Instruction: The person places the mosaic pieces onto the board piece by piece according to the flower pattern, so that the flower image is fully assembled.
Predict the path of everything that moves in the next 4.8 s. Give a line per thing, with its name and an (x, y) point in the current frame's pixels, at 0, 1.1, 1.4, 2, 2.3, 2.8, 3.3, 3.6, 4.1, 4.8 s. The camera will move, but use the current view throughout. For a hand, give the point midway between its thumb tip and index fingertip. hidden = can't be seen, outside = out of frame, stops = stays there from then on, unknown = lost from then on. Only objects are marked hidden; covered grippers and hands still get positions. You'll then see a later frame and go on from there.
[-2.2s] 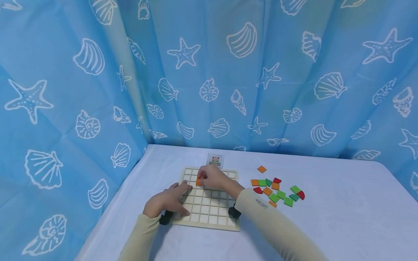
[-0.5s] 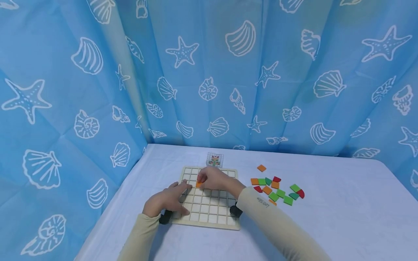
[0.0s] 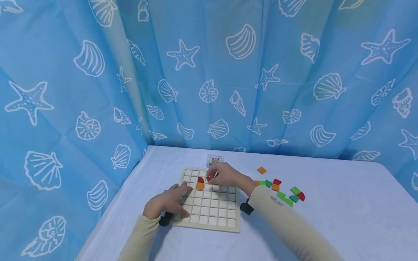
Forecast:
orange square tile: (262, 170) (262, 170) (262, 170) (262, 170) (262, 170) (262, 171) (262, 170) (262, 170) (263, 169) (267, 163)
right hand: (211, 178) (239, 166) (245, 166) (257, 165) (259, 166) (260, 170) (260, 170) (260, 170) (261, 170) (265, 166)

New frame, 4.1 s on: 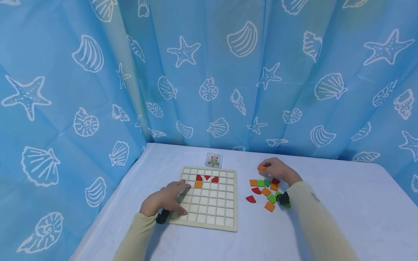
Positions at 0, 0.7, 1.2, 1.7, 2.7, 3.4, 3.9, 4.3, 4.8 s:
orange square tile: (263, 168) (266, 163) (261, 158) (249, 157) (222, 166) (207, 177) (206, 183) stops
right hand: (260, 169) (264, 165) (260, 159) (248, 159) (224, 165) (210, 174) (210, 180) stops

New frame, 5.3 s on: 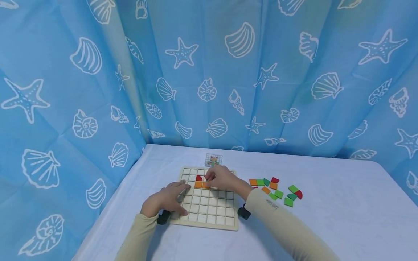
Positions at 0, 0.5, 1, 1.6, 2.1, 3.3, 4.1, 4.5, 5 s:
right hand: (209, 181) (219, 171) (238, 168) (256, 171) (260, 176) (266, 204) (267, 206) (267, 207) (262, 207)

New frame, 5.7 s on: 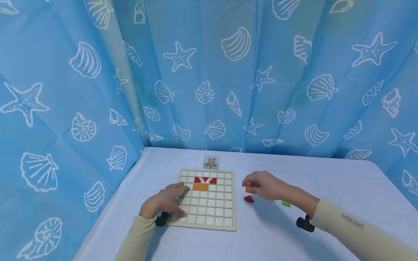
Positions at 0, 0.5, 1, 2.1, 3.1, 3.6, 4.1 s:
orange square tile: (250, 188) (240, 176) (223, 171) (213, 185) stops
right hand: (246, 187) (238, 174) (223, 169) (215, 182) (216, 188) stops

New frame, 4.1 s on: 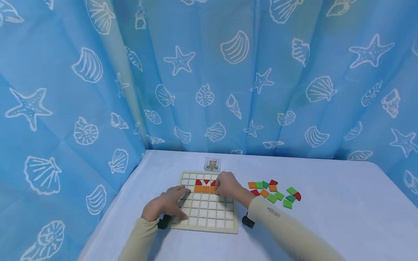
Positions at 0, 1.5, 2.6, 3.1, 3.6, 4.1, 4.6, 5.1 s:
right hand: (218, 189) (220, 181) (246, 172) (252, 172) (253, 173) (251, 175) (248, 180) (249, 182)

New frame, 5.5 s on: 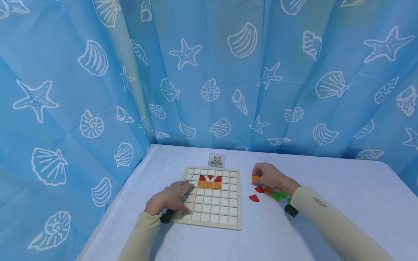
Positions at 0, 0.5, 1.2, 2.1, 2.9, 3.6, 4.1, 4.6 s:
orange square tile: (256, 178) (250, 170) (235, 171) (224, 174) (210, 187) (208, 192) stops
right hand: (254, 178) (249, 170) (235, 168) (223, 173) (213, 182) (211, 190) (211, 191) (212, 186)

